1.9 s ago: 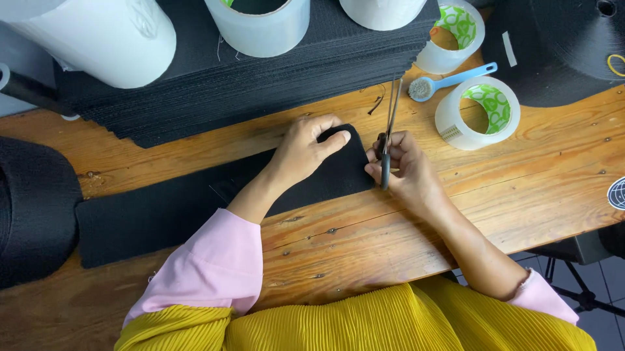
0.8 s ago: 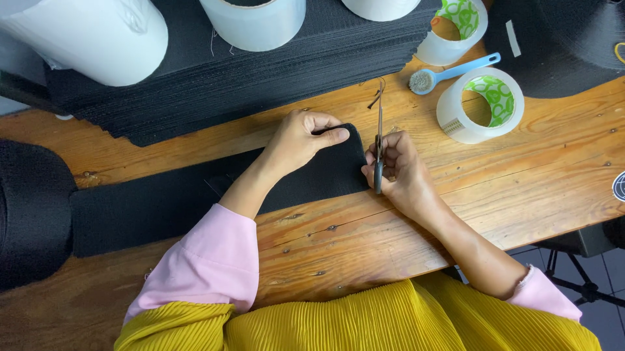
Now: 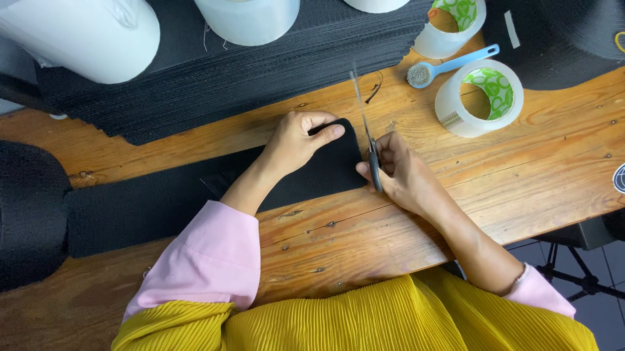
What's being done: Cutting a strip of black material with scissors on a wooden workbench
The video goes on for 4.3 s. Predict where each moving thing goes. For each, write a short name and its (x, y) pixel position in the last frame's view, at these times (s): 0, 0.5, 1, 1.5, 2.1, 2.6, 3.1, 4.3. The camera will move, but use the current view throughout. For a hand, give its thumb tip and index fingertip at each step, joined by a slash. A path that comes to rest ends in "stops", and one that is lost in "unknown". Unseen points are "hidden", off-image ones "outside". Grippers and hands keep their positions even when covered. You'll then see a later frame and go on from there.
black-handled scissors: (371, 142) (367, 157) stops
left hand: (345, 125)/(347, 124) (341, 120)/(342, 117) (338, 124)/(340, 119) stops
right hand: (359, 169)/(371, 158) (365, 187)/(376, 177) (364, 186)/(381, 175) (359, 189)/(381, 173) (364, 190)/(385, 173) (365, 190)/(387, 173) (365, 188)/(387, 172) (363, 185)/(388, 169)

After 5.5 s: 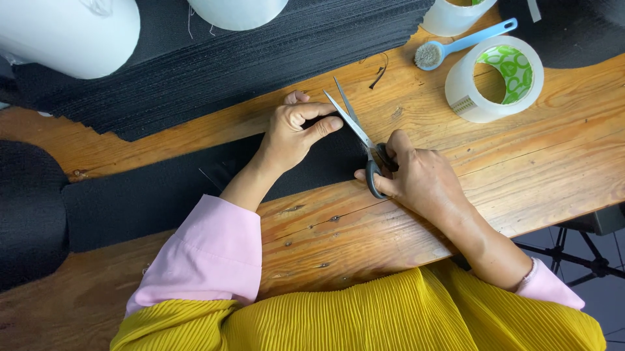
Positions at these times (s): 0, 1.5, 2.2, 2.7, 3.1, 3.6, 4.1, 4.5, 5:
black-handled scissors: (369, 145) (408, 114) (389, 132) (389, 130) (397, 120) (413, 109) (413, 118) (424, 114) (414, 108)
long black fabric strip: (216, 181) (223, 180) (224, 182) (227, 182) (223, 180) (220, 179) (232, 179) (243, 184) (238, 184)
left hand: (340, 122)/(340, 114) (351, 108)/(354, 106) (354, 110)/(358, 109) (351, 109)/(354, 115) (354, 104)/(356, 108) (360, 111)/(342, 111) (374, 112)/(339, 113) (377, 106)/(353, 108) (361, 106)/(339, 104)
right hand: (363, 178)/(391, 157) (399, 145)/(415, 139) (370, 163)/(382, 138) (370, 160)/(382, 135) (372, 155)/(386, 131) (377, 146)/(389, 124) (382, 152)/(398, 126) (393, 141)/(409, 115) (385, 139)/(403, 115)

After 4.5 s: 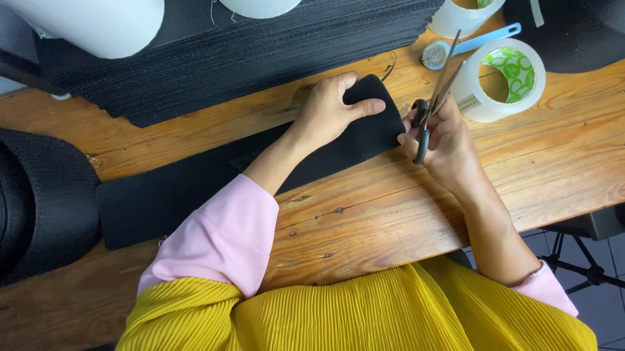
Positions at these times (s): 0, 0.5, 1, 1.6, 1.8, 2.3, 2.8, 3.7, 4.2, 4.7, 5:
black-handled scissors: (429, 110) (419, 105) (414, 103) (411, 101) (411, 90) (398, 80) (402, 93) (402, 91) (405, 87) (409, 87) (411, 87)
long black fabric strip: (251, 172) (245, 172) (245, 174) (269, 200) (268, 198) (263, 197) (266, 195) (269, 196) (271, 196) (276, 196) (277, 195)
left hand: (384, 100)/(361, 102) (368, 100)/(347, 98) (358, 90)/(331, 79) (330, 87)/(315, 94) (330, 86)/(314, 92) (329, 85)/(315, 90) (327, 80)/(314, 90) (332, 83)/(316, 98) (335, 82)/(320, 98) (331, 78)/(328, 95) (331, 78)/(328, 94)
right hand: (398, 135)/(415, 111) (390, 134)/(408, 111) (387, 134)/(405, 111) (380, 130)/(398, 110) (377, 121)/(399, 98) (362, 109)/(384, 88) (368, 124)/(387, 101) (368, 115)/(386, 91) (372, 107)/(394, 89) (378, 108)/(400, 88) (380, 106)/(401, 87)

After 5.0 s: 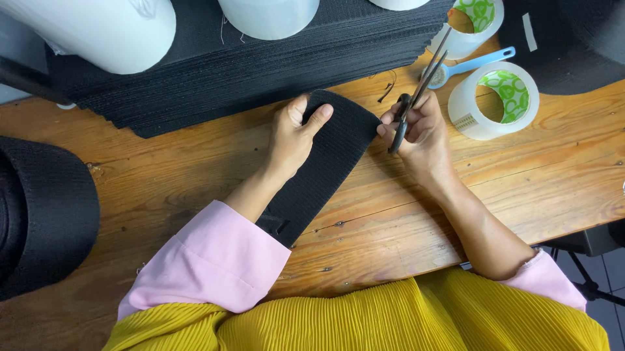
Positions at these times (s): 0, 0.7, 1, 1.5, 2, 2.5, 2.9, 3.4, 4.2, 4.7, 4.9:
black-handled scissors: (410, 105) (413, 104) (415, 104) (411, 112) (413, 113) (420, 108) (421, 103) (394, 117) (397, 115) (387, 126) (383, 127)
long black fabric strip: (277, 209) (278, 208) (278, 209) (279, 210) (279, 209) (276, 186) (274, 187) (260, 198) (263, 199) (256, 207) (257, 207)
left hand: (333, 97)/(330, 112) (335, 101)/(334, 103) (336, 102)/(334, 104) (339, 100)/(338, 104) (335, 102)/(332, 109) (311, 158)/(296, 121) (274, 185)/(273, 132) (256, 167)/(259, 126) (251, 337)/(274, 275) (330, 99)/(319, 89) (324, 94)/(323, 93)
right hand: (379, 122)/(400, 105) (382, 123)/(403, 106) (380, 123)/(401, 105) (376, 124)/(403, 108) (377, 120)/(403, 108) (387, 115)/(415, 104) (393, 111)/(417, 102) (370, 128)/(392, 117) (373, 130)/(397, 121) (365, 133)/(388, 122) (364, 134)/(386, 122)

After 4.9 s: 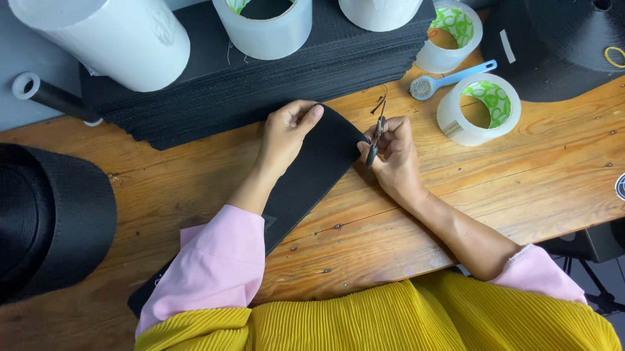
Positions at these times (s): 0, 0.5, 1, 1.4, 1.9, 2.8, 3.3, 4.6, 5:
black-handled scissors: (377, 135) (375, 136) (376, 135) (376, 134) (381, 129) (381, 130) (381, 131) (390, 129) (386, 131)

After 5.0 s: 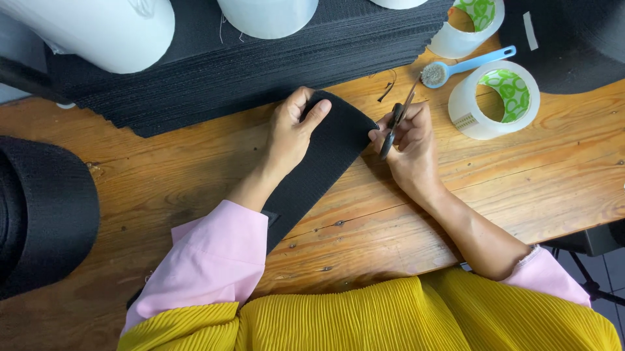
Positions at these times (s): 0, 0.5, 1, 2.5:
left hand: (328, 101)/(327, 107) (324, 103)/(322, 112) (325, 100)/(313, 119) (335, 120)/(325, 113)

